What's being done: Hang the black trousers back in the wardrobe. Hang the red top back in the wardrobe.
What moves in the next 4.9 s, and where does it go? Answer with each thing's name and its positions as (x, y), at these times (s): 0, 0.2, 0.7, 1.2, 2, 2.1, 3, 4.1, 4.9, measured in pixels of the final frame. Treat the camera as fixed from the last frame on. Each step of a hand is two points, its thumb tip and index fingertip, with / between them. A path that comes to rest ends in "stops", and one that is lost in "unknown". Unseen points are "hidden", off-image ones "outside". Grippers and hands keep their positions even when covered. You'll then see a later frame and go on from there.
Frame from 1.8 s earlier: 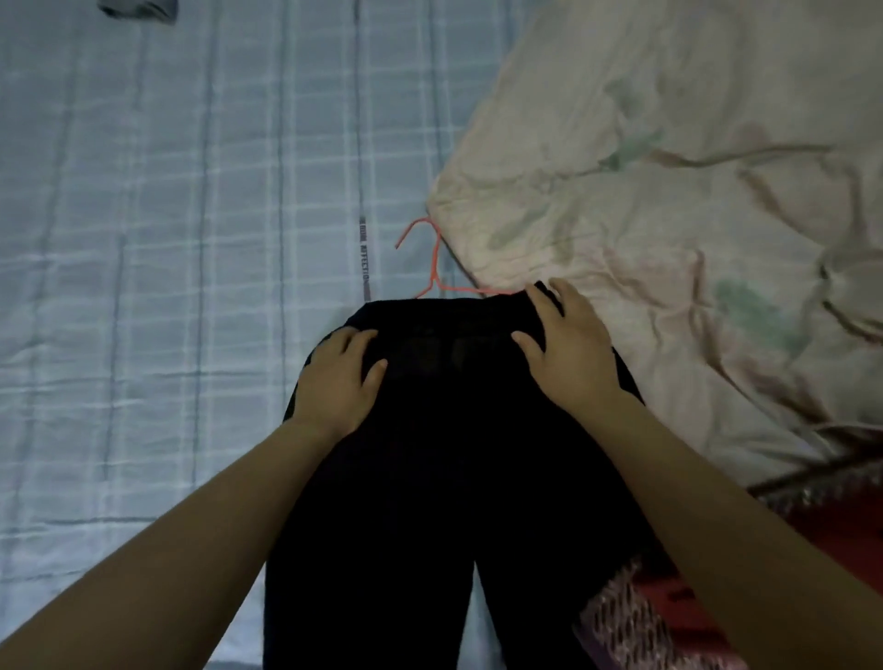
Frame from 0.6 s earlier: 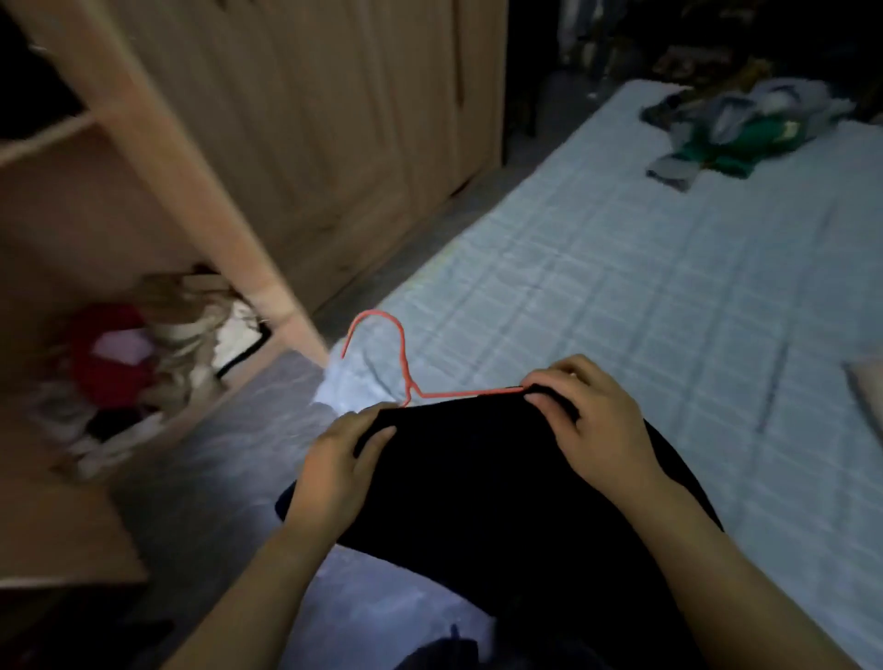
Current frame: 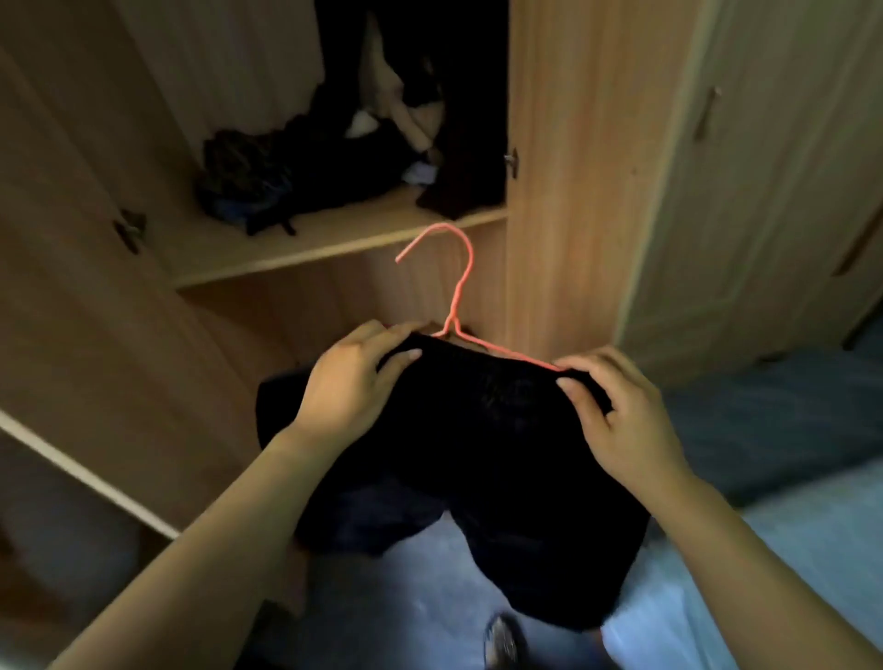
black trousers on hanger: (462, 463) (405, 310) (365, 18) outside outside stops
left hand: (419, 350)/(421, 321) (359, 155)/(363, 138) outside outside outside outside (411, 280)/(443, 292) unknown
right hand: (566, 378)/(556, 369) (480, 175)/(476, 168) outside outside outside outside (422, 306)/(449, 327) unknown

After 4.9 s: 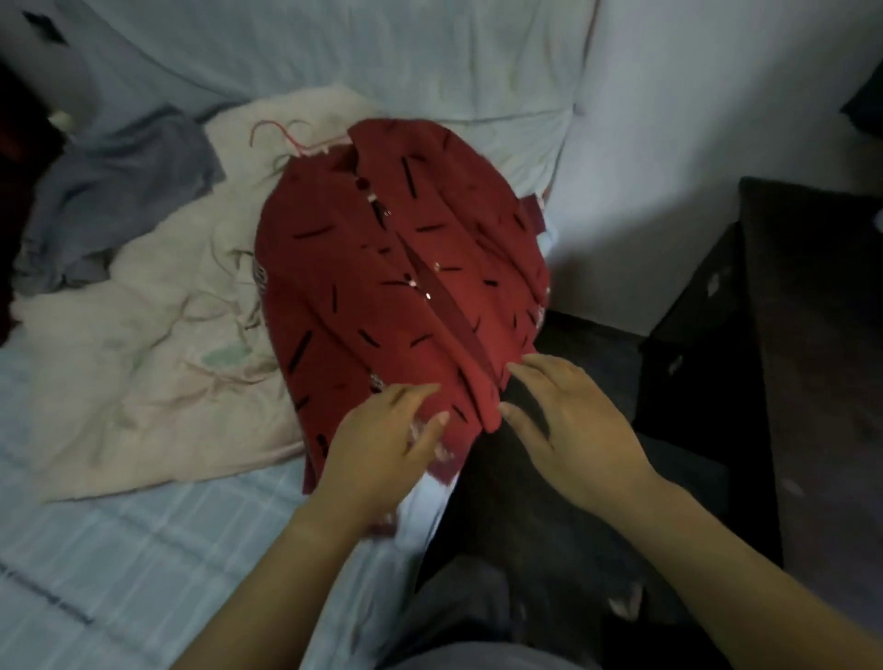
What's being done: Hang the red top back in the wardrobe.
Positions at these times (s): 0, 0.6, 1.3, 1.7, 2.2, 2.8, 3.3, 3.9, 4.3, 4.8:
red top with black dashes on hanger: (407, 283) (407, 283) (398, 267) (417, 306) (498, 665) outside hidden hidden hidden hidden
left hand: (445, 413)/(437, 387) (299, 186)/(275, 177) (316, 162)/(311, 169) (317, 253)/(314, 245) outside unknown
right hand: (504, 403)/(510, 368) (397, 145)/(400, 142) (367, 112)/(360, 127) (352, 168)/(339, 188) outside unknown

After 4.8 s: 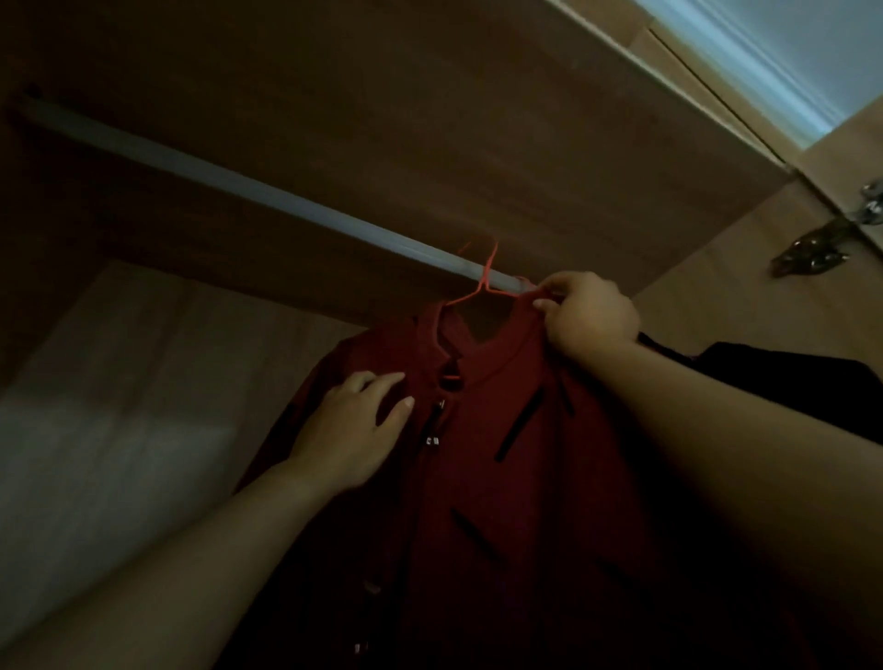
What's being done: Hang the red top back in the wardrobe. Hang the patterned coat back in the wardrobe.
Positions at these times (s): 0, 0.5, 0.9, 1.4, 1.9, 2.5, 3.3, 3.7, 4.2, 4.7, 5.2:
red top with black dashes on hanger: (462, 511) (445, 622) stops
left hand: (409, 395)/(403, 366) (418, 534)/(405, 458) outside unknown
right hand: (537, 295)/(534, 288) (524, 474)/(535, 428) outside unknown

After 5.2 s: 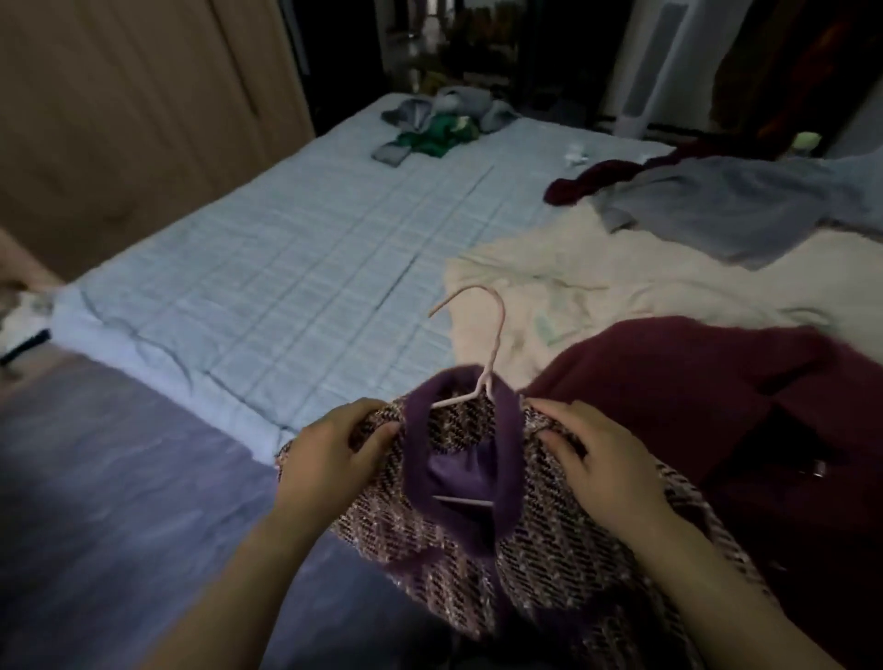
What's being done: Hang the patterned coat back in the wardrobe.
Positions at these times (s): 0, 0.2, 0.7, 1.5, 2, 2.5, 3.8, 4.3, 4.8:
patterned tweed coat with purple trim on hanger: (497, 553) (359, 552) (116, 511) outside outside outside outside outside hidden
left hand: (397, 422)/(395, 412) (173, 480)/(174, 462) outside outside outside outside outside outside outside
right hand: (538, 431)/(526, 400) (331, 443)/(317, 417) (16, 418)/(12, 403) outside outside outside outside outside outside

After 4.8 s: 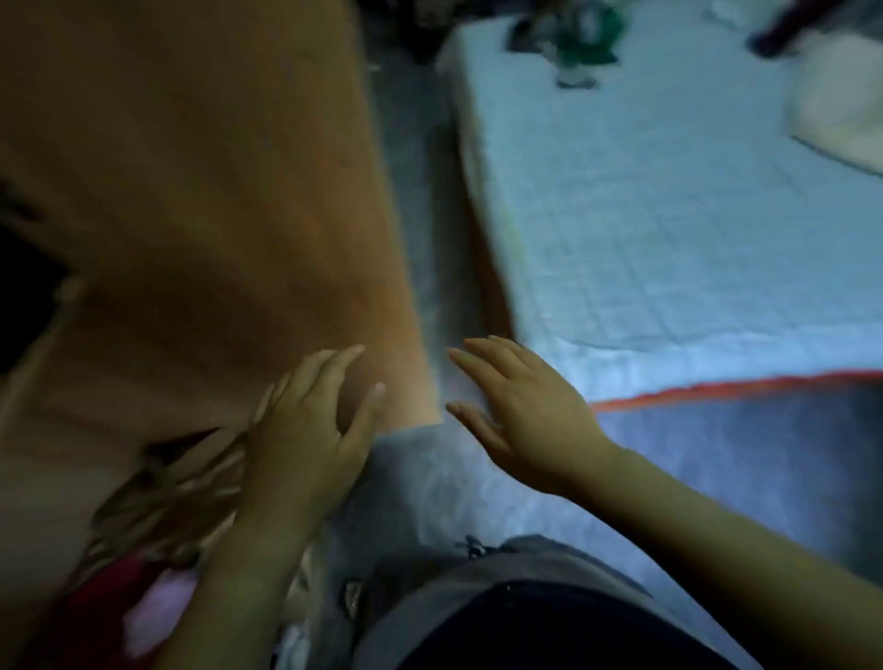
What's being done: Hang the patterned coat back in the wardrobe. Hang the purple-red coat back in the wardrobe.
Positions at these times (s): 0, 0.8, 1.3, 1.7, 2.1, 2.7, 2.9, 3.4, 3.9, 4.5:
left hand: (376, 388)/(359, 353) outside outside outside outside outside outside outside outside outside
right hand: (449, 399)/(455, 360) outside outside outside outside outside outside outside outside outside

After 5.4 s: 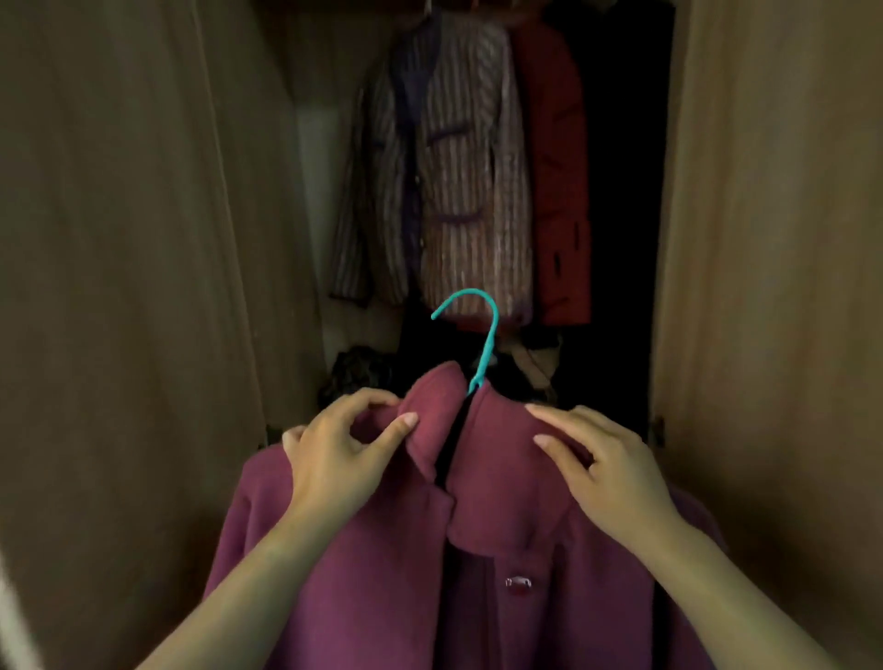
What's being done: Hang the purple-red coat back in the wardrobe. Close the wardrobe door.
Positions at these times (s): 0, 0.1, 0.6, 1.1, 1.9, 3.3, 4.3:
purple-red coat on hanger: (462, 560) (452, 451) (408, 202) (382, 107) (250, 383) stops
wooden wardrobe door: (117, 304) (117, 304) (117, 304) (117, 304) (117, 304) (117, 304) (112, 511)
left hand: (417, 410)/(403, 411) (407, 328)/(395, 329) (368, 140)/(367, 133) (356, 25)/(350, 4) (360, 125)/(358, 108) outside (127, 612)/(147, 552)
right hand: (532, 438)/(525, 406) (500, 346)/(495, 323) (438, 133)/(434, 122) outside (396, 131)/(405, 113) (203, 624)/(213, 582) (169, 630)/(211, 553)

